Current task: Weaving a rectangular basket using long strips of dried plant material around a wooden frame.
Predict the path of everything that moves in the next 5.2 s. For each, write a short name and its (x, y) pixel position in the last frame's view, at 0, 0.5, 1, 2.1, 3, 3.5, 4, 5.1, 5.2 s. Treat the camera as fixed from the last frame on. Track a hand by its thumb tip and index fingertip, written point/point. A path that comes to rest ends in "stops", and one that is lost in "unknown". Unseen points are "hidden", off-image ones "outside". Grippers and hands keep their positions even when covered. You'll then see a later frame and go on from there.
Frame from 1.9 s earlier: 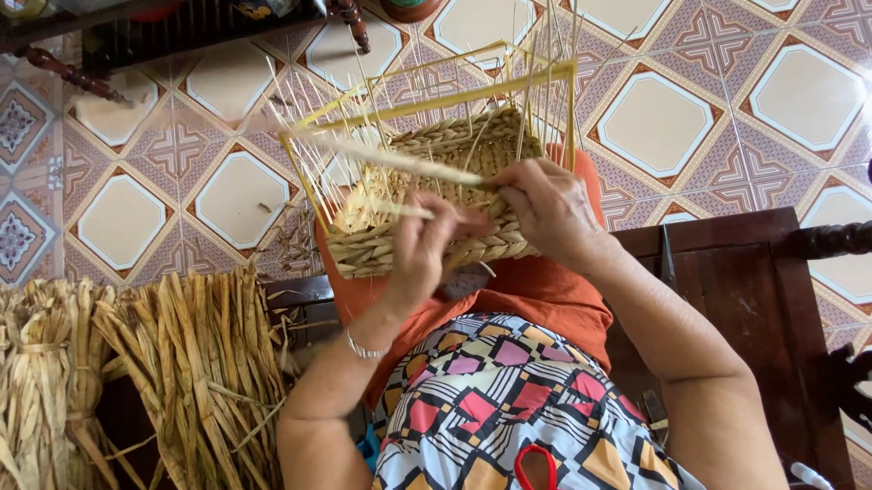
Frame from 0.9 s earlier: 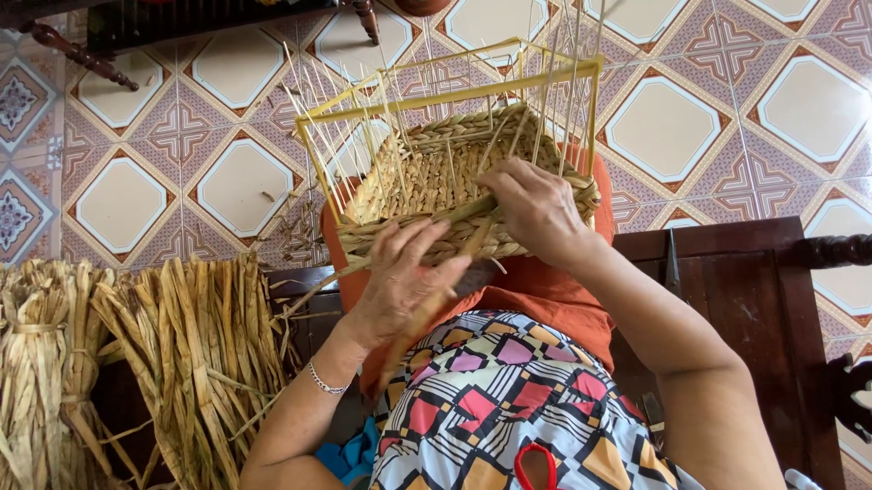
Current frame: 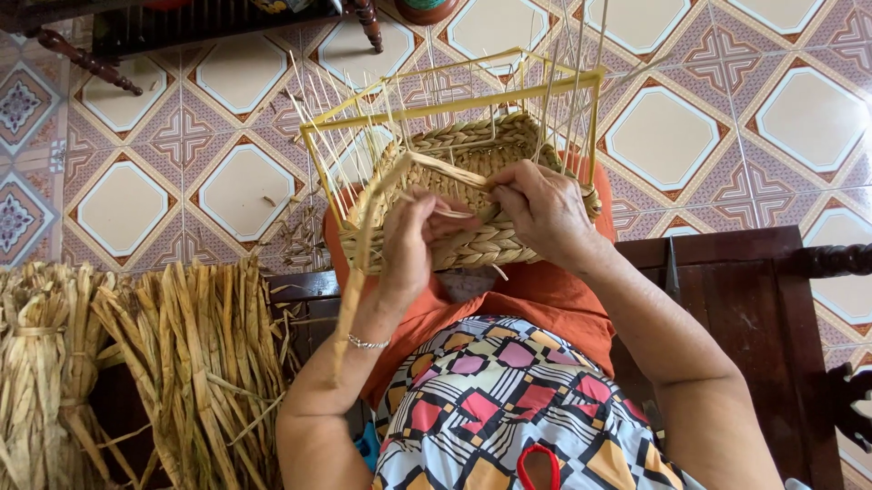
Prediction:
dried plant weaving strip: (443, 211) (446, 253) (421, 288) (498, 125) (419, 225) (430, 250) (358, 252) (434, 244) (435, 263)
dried plant weaving strip: (375, 197) (331, 274) (359, 258) (333, 291) (317, 324) (372, 291) (421, 262) (355, 184) (368, 204)
left hand: (433, 202)/(454, 214) (408, 227)/(410, 222) (436, 282)/(422, 238) (445, 191)/(445, 181) (408, 228)/(411, 226) (417, 289)/(417, 292) (386, 276)/(373, 274) (411, 206)/(422, 210) (397, 229)/(421, 234)
right hand: (500, 187)/(501, 188) (477, 203)/(486, 208) (473, 185)/(483, 160) (473, 202)/(477, 169) (459, 198)/(473, 185) (456, 197)/(472, 178) (455, 195)/(462, 196) (466, 202)/(459, 193) (458, 204)/(451, 191)

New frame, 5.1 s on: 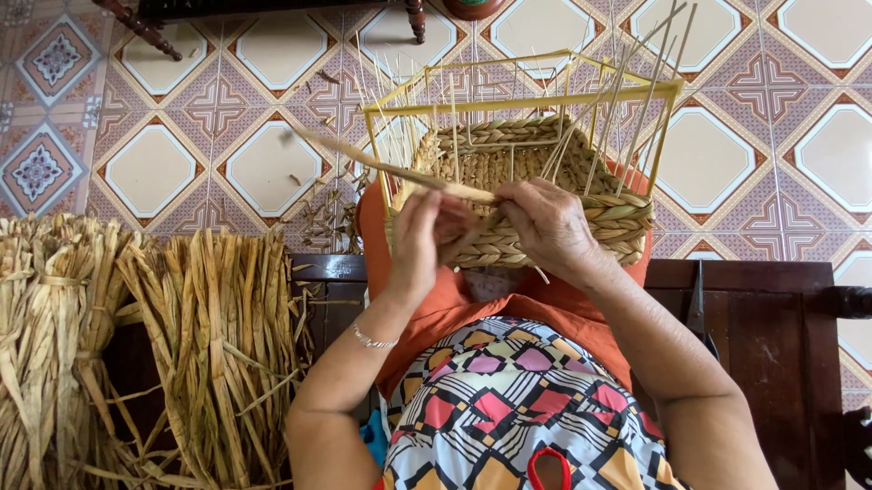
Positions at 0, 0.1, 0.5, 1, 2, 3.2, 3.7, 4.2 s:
rectangular woven basket with frame: (515, 177) (515, 177) (518, 175) (518, 173) (533, 174) (534, 170) (539, 176) (526, 173)
dried plant weaving strip: (466, 240) (466, 258) (448, 263) (434, 276) (428, 170) (455, 210) (446, 215) (430, 215)
dried plant weaving strip: (395, 170) (406, 192) (387, 213) (383, 225) (367, 244) (434, 274) (421, 284) (396, 283)
left hand: (447, 199)/(456, 204) (432, 220)/(455, 228) (424, 224)/(426, 203) (419, 229)/(424, 221) (480, 184)/(470, 185) (443, 217)/(439, 217) (427, 224)/(424, 223) (394, 219)/(390, 230)
right hand: (505, 201)/(499, 191) (496, 202)/(491, 188) (482, 216)/(486, 200) (490, 201)/(494, 204) (500, 203)/(497, 187) (489, 202)/(501, 205) (489, 205)/(491, 206) (471, 189)/(479, 192)

